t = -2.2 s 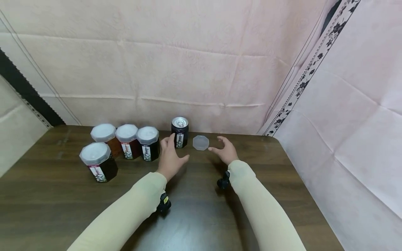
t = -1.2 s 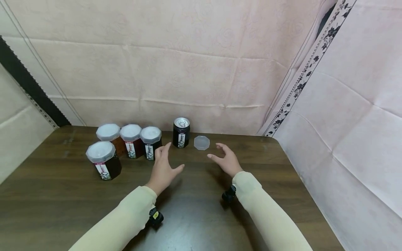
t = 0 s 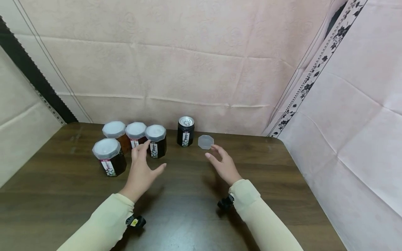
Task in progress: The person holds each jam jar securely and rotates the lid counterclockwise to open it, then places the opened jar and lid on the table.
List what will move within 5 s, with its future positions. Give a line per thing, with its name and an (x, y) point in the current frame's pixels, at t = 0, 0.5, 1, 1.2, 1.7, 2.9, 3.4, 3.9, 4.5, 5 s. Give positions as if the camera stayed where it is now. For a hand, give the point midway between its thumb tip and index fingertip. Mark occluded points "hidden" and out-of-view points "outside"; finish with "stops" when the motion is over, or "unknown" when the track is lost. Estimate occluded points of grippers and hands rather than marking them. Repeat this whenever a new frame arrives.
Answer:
left hand: (156, 152) (142, 150) (126, 149) (119, 149) (106, 149) (103, 156) (105, 156) (108, 156) stops
right hand: (207, 149) (202, 148) (198, 149) (197, 149) (192, 148) unknown

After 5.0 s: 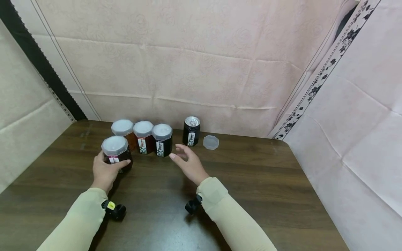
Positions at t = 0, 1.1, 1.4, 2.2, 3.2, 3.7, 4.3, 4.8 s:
dark jam jar with pink and white label: (118, 158) (133, 157) (137, 157) (153, 159) (168, 164) (171, 166) (175, 166) (176, 167)
translucent octagonal plastic lid: (114, 145) (133, 146) (140, 148) (158, 153) (174, 158) (179, 161) (184, 161) (184, 162)
left hand: (117, 153) (131, 154) (136, 155) (153, 159) (166, 163) (170, 165) (175, 167) (177, 167)

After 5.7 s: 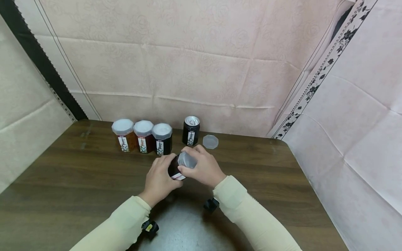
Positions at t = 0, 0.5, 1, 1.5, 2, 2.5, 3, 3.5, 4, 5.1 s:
dark jam jar with pink and white label: (177, 168) (179, 175) (179, 173) (180, 173) (180, 174) (180, 175) (180, 175) (180, 177) stops
translucent octagonal plastic lid: (187, 161) (186, 166) (189, 165) (191, 165) (191, 168) (191, 169) (193, 170) (194, 173) stops
left hand: (178, 168) (180, 172) (182, 172) (181, 171) (181, 173) (182, 174) (181, 175) (182, 175) (181, 175) (180, 179)
right hand: (179, 159) (177, 165) (179, 167) (181, 167) (182, 170) (183, 171) (184, 172) (186, 175) (187, 175) (187, 180)

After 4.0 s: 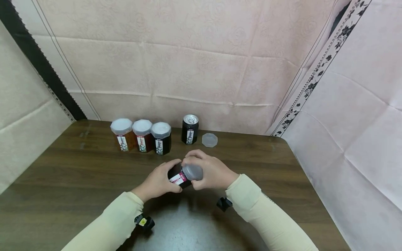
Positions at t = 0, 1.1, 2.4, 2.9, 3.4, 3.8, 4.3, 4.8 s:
right hand: (186, 174) (186, 178) (189, 160) (188, 164) (187, 168) stops

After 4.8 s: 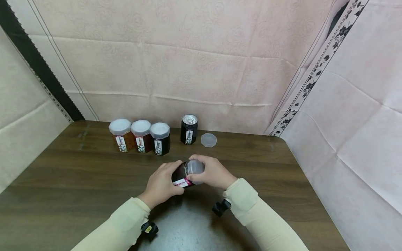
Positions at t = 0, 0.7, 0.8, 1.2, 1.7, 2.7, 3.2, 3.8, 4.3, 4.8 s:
dark jam jar with pink and white label: (182, 175) (183, 176) (183, 176) (183, 176) (184, 176) (184, 177) (178, 171) (177, 166) (178, 163) (180, 160)
translucent octagonal plastic lid: (195, 169) (195, 169) (195, 169) (197, 170) (198, 171) (198, 171) (215, 163) (220, 162) (221, 159) (222, 158)
left hand: (182, 175) (182, 176) (182, 176) (182, 176) (183, 177) (184, 177) (174, 172) (174, 167) (176, 164) (177, 162)
right hand: (186, 169) (186, 170) (186, 170) (187, 170) (189, 171) (189, 172) (207, 163) (214, 159) (216, 154) (217, 154)

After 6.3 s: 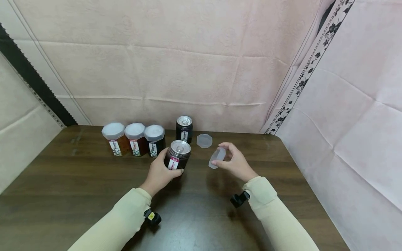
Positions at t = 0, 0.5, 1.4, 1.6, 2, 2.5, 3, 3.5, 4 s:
dark jam jar with pink and white label: (178, 156) (179, 154) (179, 151) (180, 150) (180, 149) (182, 148) stops
translucent octagonal plastic lid: (217, 158) (216, 157) (215, 156) (214, 155) (213, 155) (213, 153) (213, 151) stops
left hand: (175, 158) (176, 156) (176, 152) (177, 151) (178, 150) (180, 149) (180, 147) stops

